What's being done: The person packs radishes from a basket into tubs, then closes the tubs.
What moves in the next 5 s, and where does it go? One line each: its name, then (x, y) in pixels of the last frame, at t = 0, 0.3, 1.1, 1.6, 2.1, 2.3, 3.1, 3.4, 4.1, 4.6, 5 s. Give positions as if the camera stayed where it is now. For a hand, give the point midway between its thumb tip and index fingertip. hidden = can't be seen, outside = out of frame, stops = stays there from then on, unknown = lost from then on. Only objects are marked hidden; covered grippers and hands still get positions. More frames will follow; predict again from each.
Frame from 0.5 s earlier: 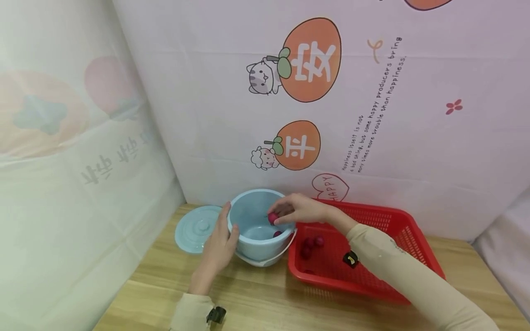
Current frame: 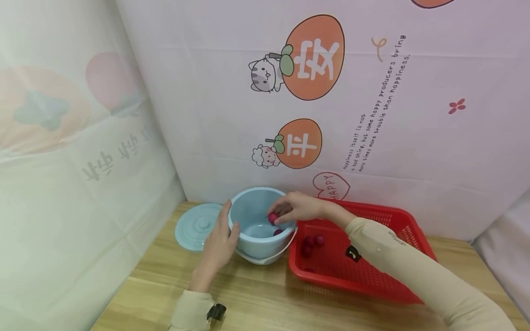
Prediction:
small red radish: (272, 217) hidden hidden (266, 237) stops
small red radish: (320, 240) (320, 240) (320, 240) (320, 240) (320, 240) (320, 240) (320, 240) (320, 240) (320, 240) (321, 239) (320, 229)
right hand: (277, 220) (276, 221) (280, 218) (282, 215) (295, 209) (311, 208) (326, 222) (324, 229) (325, 241) (325, 241) (324, 230)

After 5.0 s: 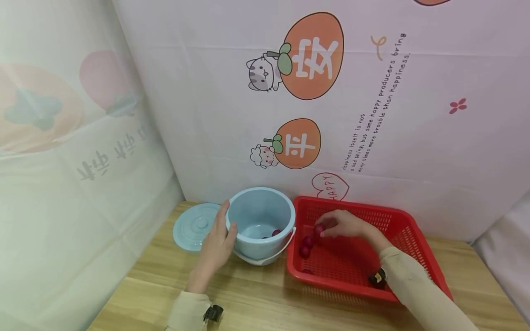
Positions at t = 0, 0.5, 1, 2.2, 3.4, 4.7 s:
small red radish: (319, 230) (311, 204) (301, 200) (275, 216) hidden hidden
right hand: (323, 231) (316, 207) (305, 201) (279, 220) (276, 222) (288, 216)

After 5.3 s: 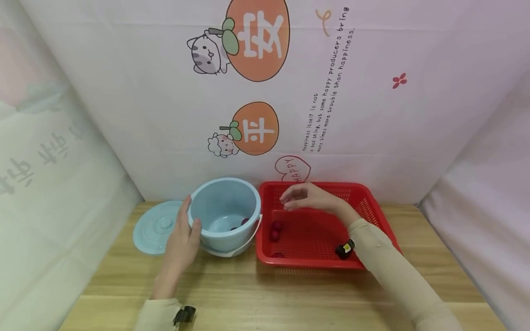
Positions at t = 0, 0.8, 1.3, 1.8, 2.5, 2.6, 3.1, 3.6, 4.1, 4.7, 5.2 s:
small red radish: (277, 225) (277, 225) (277, 226) (279, 226) (275, 216) (273, 208) (261, 196) (248, 199) (246, 204) (244, 207) hidden
right hand: (289, 203) (287, 225) (284, 227) (286, 228) (280, 217) (278, 210) (267, 198) (255, 200) (253, 205) stops

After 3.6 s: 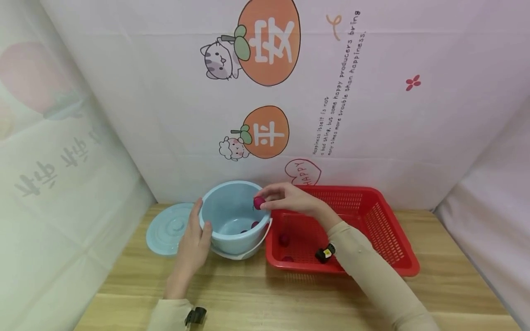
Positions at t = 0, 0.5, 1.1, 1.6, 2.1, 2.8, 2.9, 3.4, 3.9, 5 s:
pair of red radishes: (284, 240) (284, 240) (284, 240) (284, 240) (284, 240) (284, 240) (284, 239) (288, 253) (287, 251) (280, 197)
right hand: (266, 203) (263, 208) (260, 211) (262, 210) (272, 207) (292, 244) (292, 245) (295, 261) (293, 262) (284, 203)

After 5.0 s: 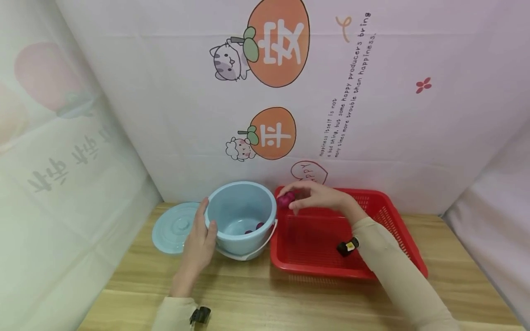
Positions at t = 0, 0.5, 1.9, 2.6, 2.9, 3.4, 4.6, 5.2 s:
pair of red radishes: (286, 199) (271, 197) (255, 224) hidden hidden hidden hidden hidden
light blue tub lid: (180, 227) (180, 227) (180, 227) (180, 227) (180, 227) (181, 226) (171, 227) (161, 221)
right hand: (290, 204) (275, 202) (259, 220) (224, 259) (200, 274) (195, 238) (195, 217) (185, 218)

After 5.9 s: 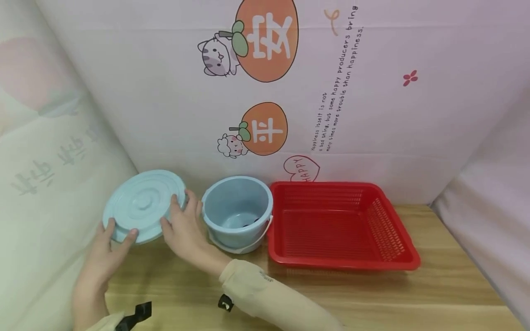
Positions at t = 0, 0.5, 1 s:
light blue tub lid: (144, 205) (201, 190) hidden
left hand: (128, 220) (186, 206) unknown
right hand: (174, 206) (226, 194) unknown

